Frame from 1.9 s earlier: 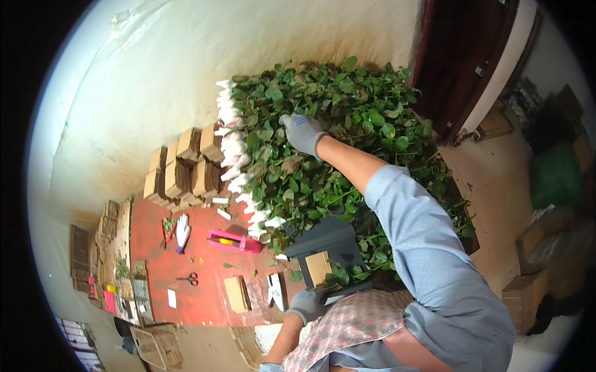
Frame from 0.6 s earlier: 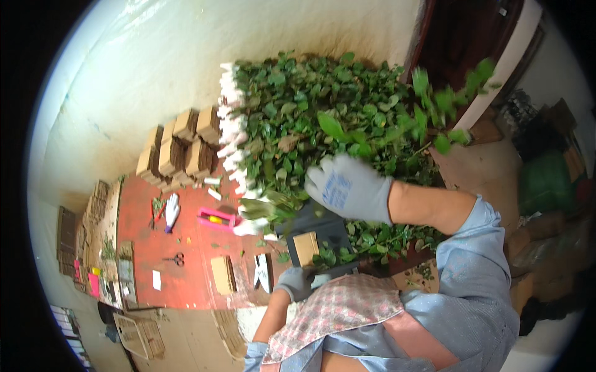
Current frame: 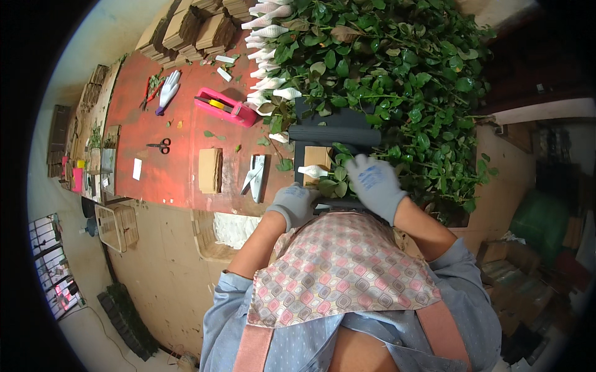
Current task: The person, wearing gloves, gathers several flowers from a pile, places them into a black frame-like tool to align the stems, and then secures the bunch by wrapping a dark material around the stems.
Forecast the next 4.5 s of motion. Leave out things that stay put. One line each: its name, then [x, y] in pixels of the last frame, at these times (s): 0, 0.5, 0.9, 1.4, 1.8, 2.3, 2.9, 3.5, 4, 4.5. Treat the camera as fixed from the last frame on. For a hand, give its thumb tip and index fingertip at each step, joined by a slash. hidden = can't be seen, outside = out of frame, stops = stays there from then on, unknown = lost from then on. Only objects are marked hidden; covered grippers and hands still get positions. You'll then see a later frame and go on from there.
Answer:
long-stemmed leafy rose: [382, 177] [377, 182] [377, 182] [374, 181] [380, 183] [374, 189] hidden hidden hidden hidden
long-stemmed leafy rose: hidden hidden hidden hidden hidden hidden outside outside hidden [392, 173]
white mesh bud sleeve: hidden hidden hidden hidden hidden hidden hidden outside hidden [321, 168]
left hand: [310, 204]/[318, 198] [312, 199]/[318, 186] [299, 182]/[298, 178] [297, 207]/[296, 177] [312, 207]/[321, 183] [308, 214]/[314, 185] [309, 208]/[315, 187] [311, 205]/[316, 186] [307, 197]/[312, 184] [314, 200]/[319, 187]
right hand: [358, 177]/[356, 167] [327, 181]/[324, 178] [327, 179]/[323, 174] [325, 181]/[324, 176] [325, 182]/[323, 177] [373, 187]/[376, 182] outside outside unknown

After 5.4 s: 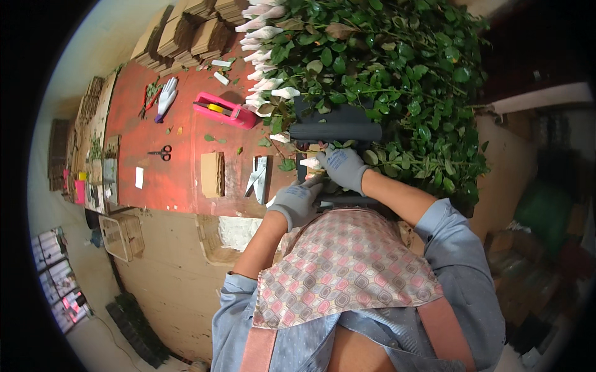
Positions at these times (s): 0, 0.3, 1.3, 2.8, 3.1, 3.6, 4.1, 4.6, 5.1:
long-stemmed leafy rose: hidden hidden hidden hidden hidden hidden outside [384, 12] [389, 162]
white mesh bud sleeve: [311, 163] [306, 165] [274, 163] stops
white mesh bud sleeve: hidden hidden hidden hidden hidden hidden hidden [196, 29] [302, 175]
brownish rose leaf: hidden hidden hidden [311, 152] [283, 150] hidden hidden hidden hidden
left hand: [317, 203]/[321, 185] [304, 170]/[304, 156] [320, 213]/[321, 180] [323, 202]/[322, 174] [325, 201]/[325, 176] [325, 199]/[325, 174] [319, 202]/[317, 176] [320, 202]/[320, 173] [322, 205]/[319, 187]
right hand: [330, 165]/[326, 158] [331, 167]/[326, 161] [324, 167]/[323, 164] [319, 154]/[315, 148] [299, 153]/[300, 146] [261, 144]/[255, 137] outside [360, 2]/outside [400, 173]/[396, 161]

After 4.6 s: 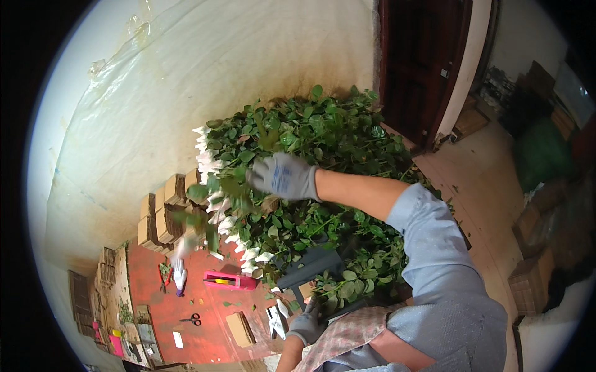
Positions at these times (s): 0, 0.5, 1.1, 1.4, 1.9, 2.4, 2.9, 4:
long-stemmed leafy rose: [284, 179] [366, 267] [365, 264] [366, 265] [365, 263] [363, 263] [366, 262] [358, 275]
white mesh bud sleeve: [184, 246] [300, 311] [299, 295] [302, 295] [292, 298] [256, 305] stops
left hand: [327, 322]/[319, 302] [330, 324]/[323, 312] [329, 323]/[320, 303] [322, 316]/[316, 300] [283, 306]/[280, 304] [319, 312]/[321, 298] [319, 309]/[317, 294] [317, 314]/[313, 295]
right hand: [266, 183]/[251, 171] [371, 273]/[362, 267] [324, 291]/[311, 284] [319, 289]/[313, 285] [318, 287]/[309, 282] [307, 294]/[314, 287] [309, 292]/[314, 289] [281, 163]/[271, 156]

